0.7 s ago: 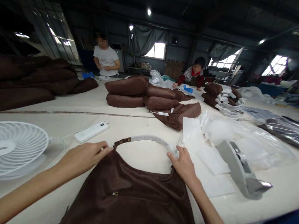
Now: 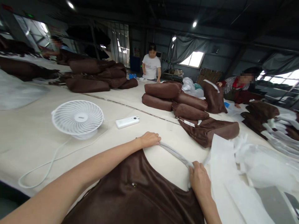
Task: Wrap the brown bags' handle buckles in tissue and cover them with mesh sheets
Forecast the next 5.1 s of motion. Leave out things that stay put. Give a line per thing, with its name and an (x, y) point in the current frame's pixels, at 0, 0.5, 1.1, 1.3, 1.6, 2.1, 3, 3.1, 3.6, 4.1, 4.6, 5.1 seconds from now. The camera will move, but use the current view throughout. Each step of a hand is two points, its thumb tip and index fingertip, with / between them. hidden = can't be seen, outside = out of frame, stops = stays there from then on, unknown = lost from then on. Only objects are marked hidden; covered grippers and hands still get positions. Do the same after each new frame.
brown leather shoulder bag: (135, 196) (133, 203) (142, 213) (153, 217) (168, 215) (174, 216) outside outside outside outside outside outside
small white tissue sheet: (244, 200) (244, 200) (244, 200) (244, 200) (244, 200) (243, 193) (193, 200) (186, 199) (174, 188) (173, 189) (172, 187) (170, 189)
left hand: (159, 144)/(158, 143) (142, 137)/(137, 148) (151, 151)/(148, 152) (163, 160)/(158, 164) (180, 178)/(168, 181) (178, 186)/(169, 188) (170, 192)/(169, 180) (169, 192)/(167, 170) (167, 191)/(164, 179) (160, 175)/(161, 173) (164, 176)/(158, 179) (166, 186)/(169, 187)

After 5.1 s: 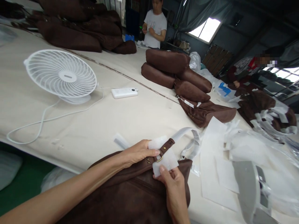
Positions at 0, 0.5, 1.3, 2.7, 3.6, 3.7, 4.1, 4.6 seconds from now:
brown leather shoulder bag: (133, 193) (129, 196) (140, 185) (132, 194) (135, 197) (136, 197) (136, 193) (138, 192)
small white tissue sheet: (163, 156) (159, 152) (159, 151) (156, 154) (158, 153) (158, 151) (157, 149) (157, 148)
left hand: (164, 154)/(165, 155) (163, 154)/(163, 152) (163, 159)/(165, 149) (152, 147)/(158, 147) (161, 152)/(158, 159) (160, 149)/(156, 159) (158, 148)/(156, 154) (157, 147)/(157, 152)
right hand: (161, 165)/(161, 157) (168, 160)/(163, 160) (165, 145)/(162, 139) (166, 155)/(158, 155) (154, 162)/(160, 143) (155, 157)/(163, 141) (152, 177)/(148, 162) (146, 176)/(149, 160)

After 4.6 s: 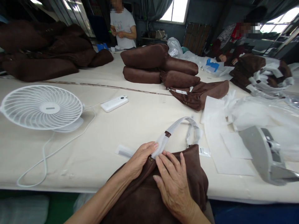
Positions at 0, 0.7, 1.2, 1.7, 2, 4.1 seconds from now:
brown leather shoulder bag: (154, 192) (156, 187) (158, 183) (157, 186) (157, 188) hidden
left hand: (160, 144)/(162, 148) (161, 144)/(159, 148) (162, 146)/(163, 150) (165, 147)/(164, 150) (166, 148)/(166, 152) unknown
right hand: (158, 174)/(156, 159) (153, 165)/(150, 156) (165, 140)/(163, 140) (169, 141)/(168, 148) (168, 139)/(169, 146) (288, 187)/(287, 195)

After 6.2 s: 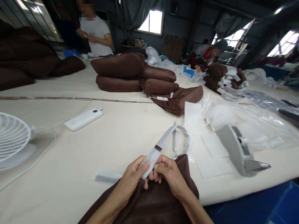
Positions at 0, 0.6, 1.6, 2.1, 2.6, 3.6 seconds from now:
brown leather shoulder bag: (147, 204) (147, 181) (145, 222) (147, 212) (134, 221) (137, 168)
small white tissue sheet: (150, 162) (154, 170) (152, 161) (149, 159) (116, 122) (117, 118)
left hand: (152, 163)/(153, 170) (154, 165)/(161, 165) (154, 162)/(154, 170) (153, 160)/(152, 169) (114, 121)/(120, 125) (158, 125)/(161, 120)
right hand: (155, 167)/(154, 169) (151, 161)/(152, 168) (173, 163)/(170, 161) unknown

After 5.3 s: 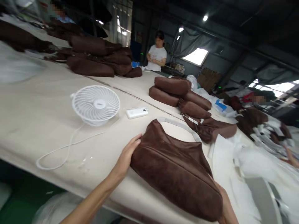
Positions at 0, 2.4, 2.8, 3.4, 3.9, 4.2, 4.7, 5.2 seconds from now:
brown leather shoulder bag: (173, 169) (174, 148) (176, 151) (177, 155) (173, 154) (176, 157) (178, 158) (180, 159)
right hand: (206, 174)/(201, 176) (200, 190)/(207, 174) (235, 201)/(236, 192) (217, 194)/(228, 178) (193, 180)/(199, 164) (200, 179)/(205, 171) (190, 170)/(188, 177) (189, 178)/(180, 172)

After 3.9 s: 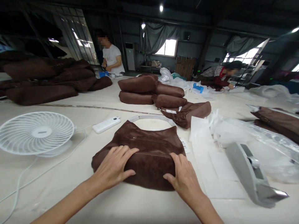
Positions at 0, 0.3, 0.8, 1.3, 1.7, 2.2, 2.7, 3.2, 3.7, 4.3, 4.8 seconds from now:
brown leather shoulder bag: (143, 156) (146, 156) (149, 157) (150, 157) (148, 159) (150, 157) (142, 156) (141, 153) (141, 154) (143, 154) (140, 159)
left hand: (133, 167)/(137, 151) (137, 169)/(138, 158) (140, 165)/(141, 168) (117, 164)/(117, 165) (107, 164)/(114, 162) (100, 160)/(106, 151) (113, 163)/(110, 149) (139, 179)/(145, 162) (135, 179)/(145, 170) (136, 187)/(147, 168) (135, 195)/(147, 178)
right hand: (170, 172)/(170, 155) (175, 168)/(176, 160) (162, 164)/(161, 172) (163, 173)/(154, 169) (166, 176)/(146, 172) (164, 181)/(141, 175) (157, 180)/(137, 175) (177, 188)/(169, 173) (185, 172)/(187, 168) (178, 172)/(181, 167) (167, 157)/(168, 141)

